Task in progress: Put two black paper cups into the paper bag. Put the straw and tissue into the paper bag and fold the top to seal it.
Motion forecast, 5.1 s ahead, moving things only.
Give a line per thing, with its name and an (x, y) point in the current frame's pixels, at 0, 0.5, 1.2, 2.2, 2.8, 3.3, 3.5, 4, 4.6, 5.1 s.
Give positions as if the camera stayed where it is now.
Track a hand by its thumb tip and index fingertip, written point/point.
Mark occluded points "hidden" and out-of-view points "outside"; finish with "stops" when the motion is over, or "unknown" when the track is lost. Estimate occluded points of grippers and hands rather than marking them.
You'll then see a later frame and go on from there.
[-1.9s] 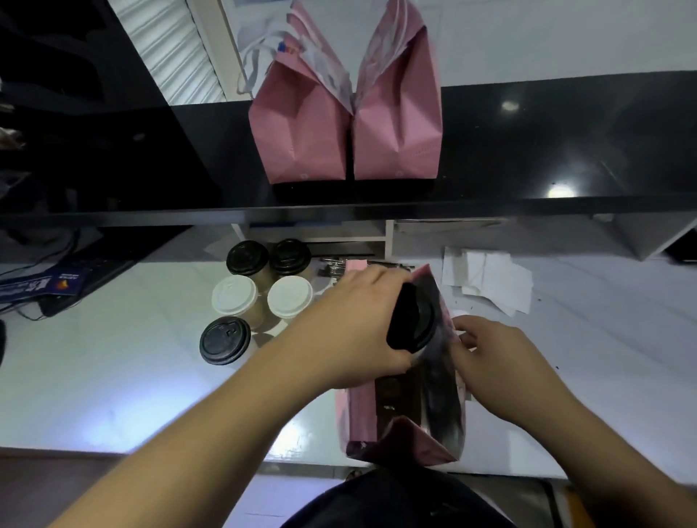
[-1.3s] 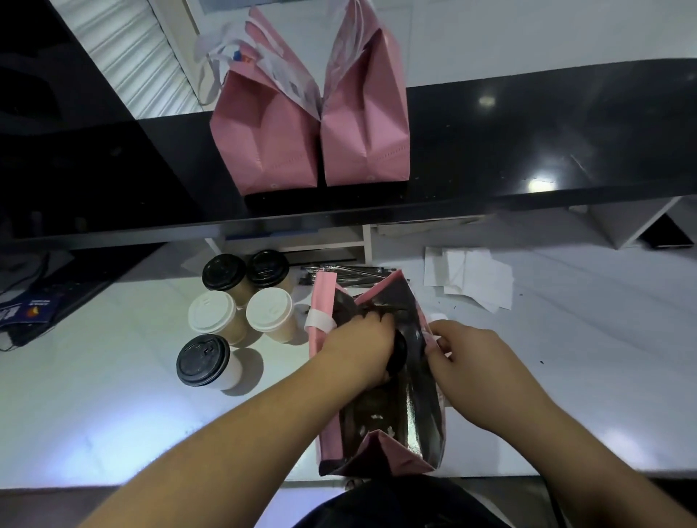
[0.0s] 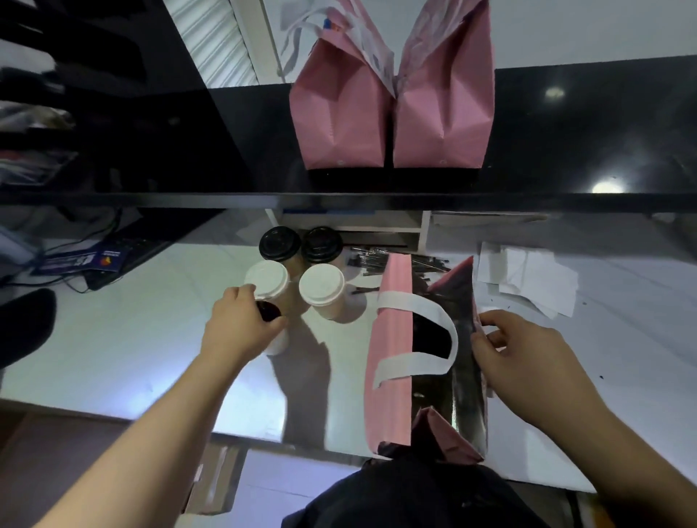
white paper cup with black lid: (270, 323) (264, 321) (463, 340) (443, 404) (453, 369) stops
pink bag with white handles: (425, 365) (424, 364) (440, 396) (431, 360) (449, 357) (465, 343) (464, 337) (463, 340) (455, 341) (459, 360)
wrapped straws: hidden hidden hidden hidden hidden hidden hidden hidden (369, 302) (470, 332)
left hand: (282, 321)/(254, 297) (276, 340)/(249, 320) (474, 380)/(467, 285) (412, 383)/(448, 365) (440, 265)/(447, 267) (378, 288)/(384, 278) (401, 292)/(399, 288) (387, 301)/(389, 305) (368, 303)/(370, 302) (475, 324)/(482, 311)
right hand: (471, 325)/(471, 318) (470, 328)/(470, 319) (494, 331)/(484, 342) (497, 345)/(488, 334) (523, 335)/(523, 358) (525, 317)/(524, 335) (520, 314)/(513, 335) (519, 326)/(515, 344) (516, 324)/(520, 354) (517, 323)/(525, 354)

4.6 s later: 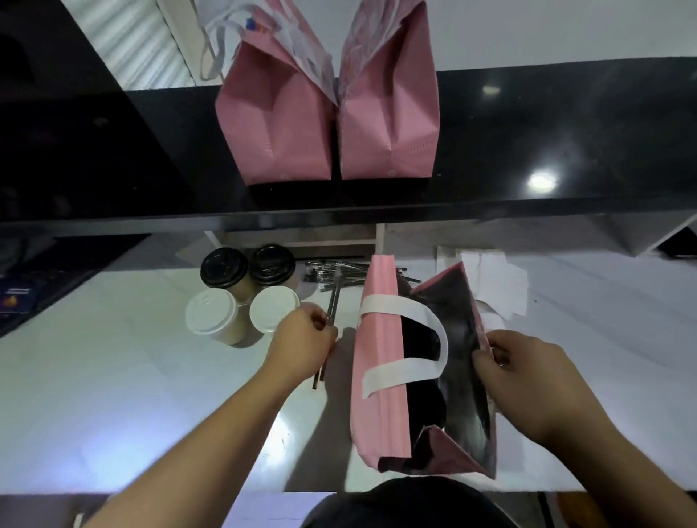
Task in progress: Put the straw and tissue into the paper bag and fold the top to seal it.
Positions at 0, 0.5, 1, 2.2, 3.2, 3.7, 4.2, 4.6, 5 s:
pink bag with white handles: (420, 368) (424, 389) (430, 392) (422, 378) (425, 357) (426, 344) stops
wrapped straws: (328, 327) (435, 365) (459, 339) hidden hidden hidden hidden hidden hidden
white tissue: (502, 283) (502, 283) (502, 283) (502, 283) (502, 283) (502, 283) (493, 264) (499, 270) (510, 270)
left hand: (326, 329)/(329, 327) (439, 357)/(445, 339) (450, 349)/(449, 356) (345, 365)/(340, 384) (372, 285)/(376, 291) (370, 283)/(374, 290) (369, 286)/(372, 291) (366, 290)/(371, 293) (362, 290)/(372, 292)
right hand: (479, 346)/(485, 376) (480, 345)/(491, 377) (489, 352)/(503, 383) (485, 298)/(478, 304) (499, 279)/(499, 287) (475, 275)/(488, 285) (469, 282)/(484, 285) (478, 280)/(487, 275) (503, 284)/(496, 291)

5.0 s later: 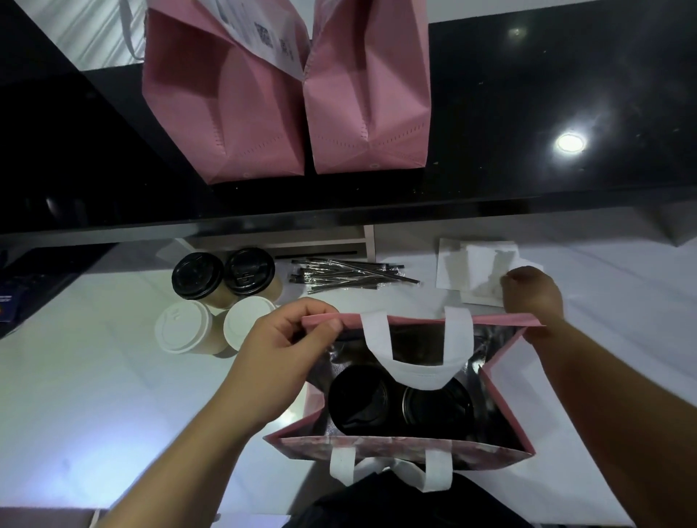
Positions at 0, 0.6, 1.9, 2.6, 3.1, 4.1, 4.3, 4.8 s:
pink bag with white handles: (403, 394) (400, 403) (392, 427) (404, 444) (403, 436) (405, 425) (407, 425) (409, 430)
white tissue: (523, 270) (618, 277) (380, 399) (389, 452) (389, 452) hidden hidden hidden
left hand: (333, 320)/(344, 324) (330, 317)/(339, 318) (335, 320)/(345, 326) (283, 386)/(275, 346) (314, 431)/(332, 398) (325, 384)/(330, 372) (317, 397)/(327, 391) (331, 393)/(343, 381)
right hand: (514, 285)/(505, 294) (661, 285)/(642, 280) (400, 437)/(395, 433) (535, 519)/(545, 443) (488, 440)/(468, 415) (489, 394)/(488, 372) (489, 400)/(487, 389) (492, 398)/(480, 385)

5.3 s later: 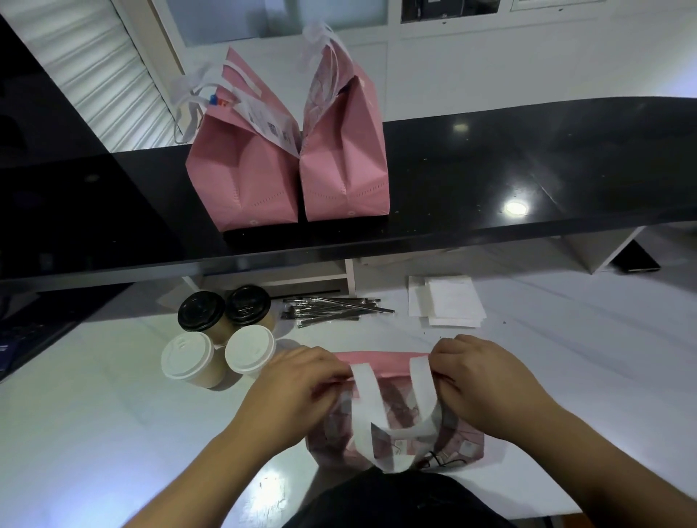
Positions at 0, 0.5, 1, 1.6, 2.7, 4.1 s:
pink bag with white handles: (393, 408) (395, 413) (393, 414) (395, 413) (468, 120) (449, 128)
left hand: (336, 389)/(350, 375) (384, 377)/(395, 369) (317, 382)/(326, 372) (328, 361)/(341, 355) (450, 196)/(432, 153) (458, 277)/(440, 233)
right hand: (436, 372)/(432, 379) (414, 380)/(413, 378) (466, 388)/(457, 382) (448, 390)/(427, 381) (499, 62)/(505, 73) (501, 261)/(528, 224)

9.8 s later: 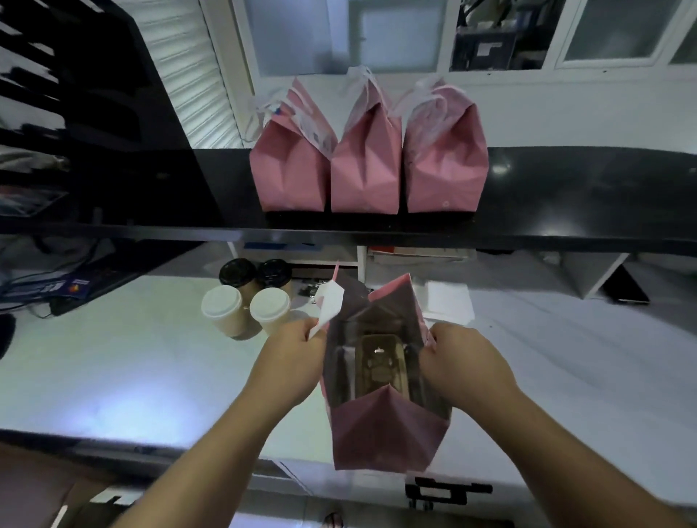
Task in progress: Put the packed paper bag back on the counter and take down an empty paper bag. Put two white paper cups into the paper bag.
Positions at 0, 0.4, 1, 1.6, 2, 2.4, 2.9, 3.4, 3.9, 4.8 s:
pink bag with white handles: (381, 376) (346, 342) (352, 343) (352, 344) (353, 350) (359, 341) (348, 339) (353, 341) (351, 345) (359, 362)
paper cup with white lid: (271, 310) (271, 310) (277, 303) (274, 280) (360, 306) (373, 314) (372, 329) (357, 321) (357, 321) hidden
paper cup with white lid: (225, 309) (225, 309) (225, 309) (225, 309) (225, 309) (225, 309) (225, 309) (225, 309) (226, 301) (362, 309)
left hand: (324, 318)/(328, 345) (307, 294)/(309, 309) (287, 312)/(266, 288) (289, 291)/(263, 262) (351, 325)/(368, 269) (356, 321)/(368, 294) (360, 335)/(366, 303) (325, 243)/(327, 240) (240, 306)/(216, 292) (349, 323)/(373, 262)
right hand: (425, 341)/(430, 358) (385, 319)/(388, 333) (380, 319)/(389, 337) (378, 318)/(389, 336) (396, 322)/(403, 341) (404, 323)/(409, 340) (394, 319)/(397, 336) (392, 316)/(399, 339) (383, 318)/(393, 340) (400, 324)/(402, 343)

